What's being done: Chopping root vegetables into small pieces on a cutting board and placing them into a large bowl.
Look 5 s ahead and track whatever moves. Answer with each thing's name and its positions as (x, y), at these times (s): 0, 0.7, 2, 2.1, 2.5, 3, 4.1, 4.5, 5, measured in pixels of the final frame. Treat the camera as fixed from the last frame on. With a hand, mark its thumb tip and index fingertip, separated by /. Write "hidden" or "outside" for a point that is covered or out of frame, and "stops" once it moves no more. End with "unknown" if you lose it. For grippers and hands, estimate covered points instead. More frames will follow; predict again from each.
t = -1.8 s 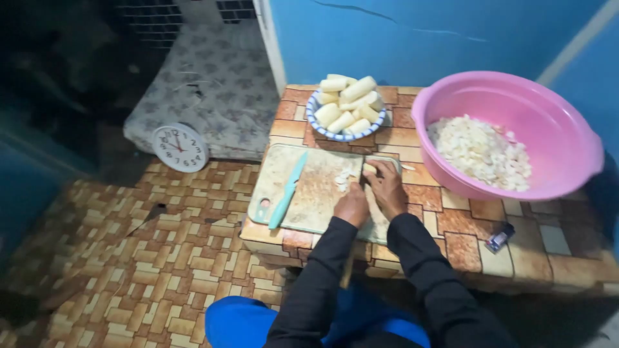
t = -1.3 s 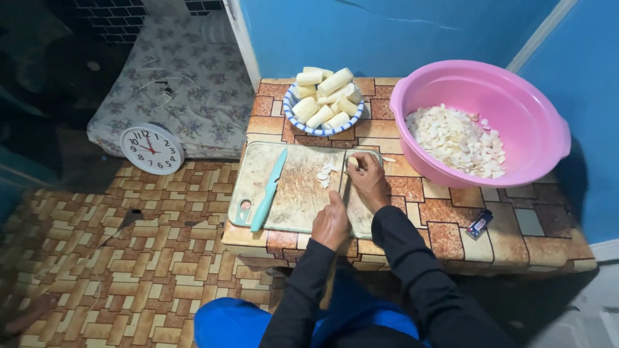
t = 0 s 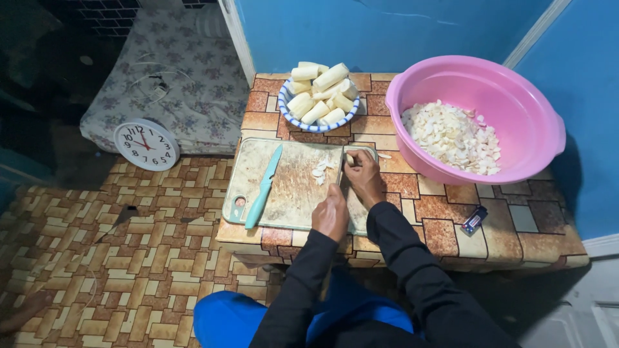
large wooden-handled knife: (336, 203) (333, 207) (324, 219) (326, 220) (326, 219) (336, 209) (329, 216) stops
left hand: (338, 204)/(337, 199) (338, 196)/(334, 190) (331, 218)/(324, 207) (334, 220)/(328, 209) (332, 218)/(327, 208) (336, 210)/(335, 206) (339, 202)/(338, 195) (340, 209)/(338, 204) (344, 207)/(341, 205)

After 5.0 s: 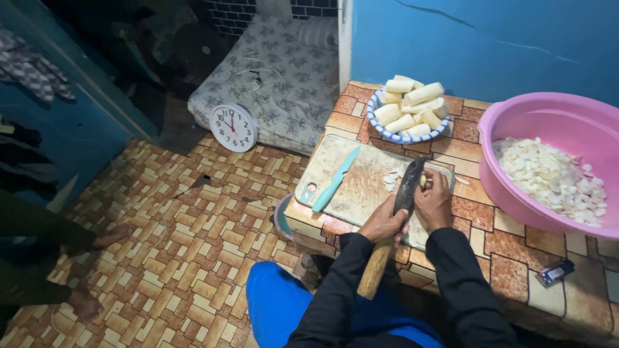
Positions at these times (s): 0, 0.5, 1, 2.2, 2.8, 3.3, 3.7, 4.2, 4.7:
left hand: (411, 214)/(408, 211) (407, 209)/(407, 205) (403, 221)/(398, 213) (407, 208)/(405, 207) (410, 197)/(405, 198) (406, 201)/(403, 201) (402, 225)/(397, 211) (405, 220)/(400, 207) (411, 218)/(400, 203)

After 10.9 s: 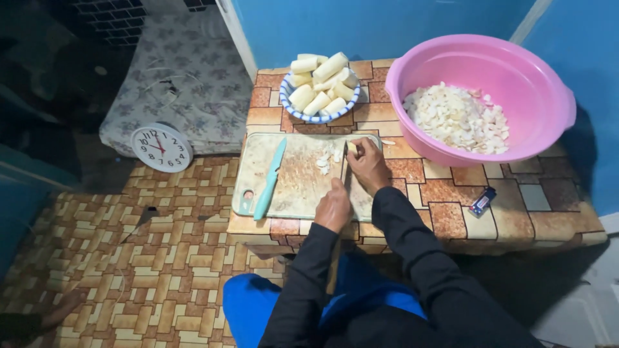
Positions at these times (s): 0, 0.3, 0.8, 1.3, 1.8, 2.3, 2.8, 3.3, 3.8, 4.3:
large wooden-handled knife: (340, 205) (341, 196) (342, 198) (342, 193) (337, 209) (337, 202) (337, 205) (332, 203) (334, 209) (335, 196)
left hand: (341, 199)/(340, 193) (343, 183)/(342, 181) (345, 184)/(343, 183) (347, 178)/(341, 176) (343, 206)/(338, 195) (339, 187)/(338, 185) (342, 203)/(338, 193) (338, 194)/(332, 184) (340, 203)/(336, 193) (339, 182)/(336, 177)

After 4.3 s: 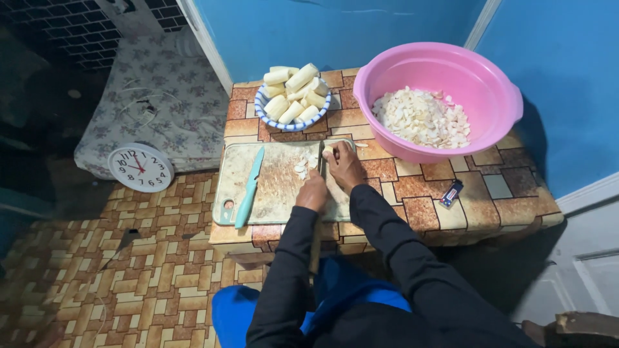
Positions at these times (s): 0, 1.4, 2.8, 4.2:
left hand: (319, 185)/(317, 181) (321, 201)/(318, 194) (318, 177)/(315, 175) (321, 195)/(318, 190)

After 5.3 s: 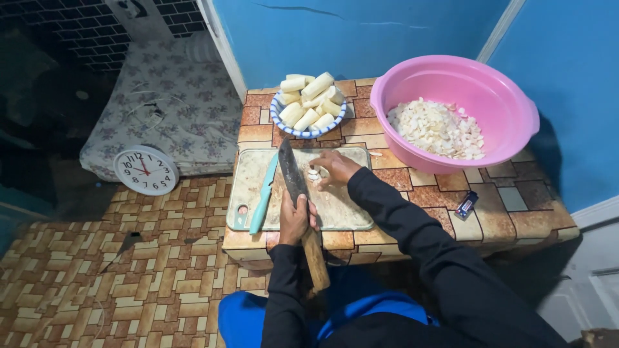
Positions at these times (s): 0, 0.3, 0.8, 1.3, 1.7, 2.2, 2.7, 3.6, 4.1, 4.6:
handful of cassava slices: (313, 174) (312, 174) (313, 177) (329, 145) (421, 127) hidden hidden hidden hidden hidden
few small cassava slices: hidden hidden hidden (317, 174) (317, 174) (317, 174) (317, 174) (312, 174) (315, 177) (329, 142)
right hand: (319, 188)/(311, 164) (314, 185)/(307, 167) (313, 182)/(308, 175) (326, 153)/(322, 140) (416, 129)/(421, 119) (433, 114)/(423, 105) (423, 106)/(426, 98) (323, 177)/(311, 168) (318, 178)/(317, 180) (329, 146)/(326, 142)

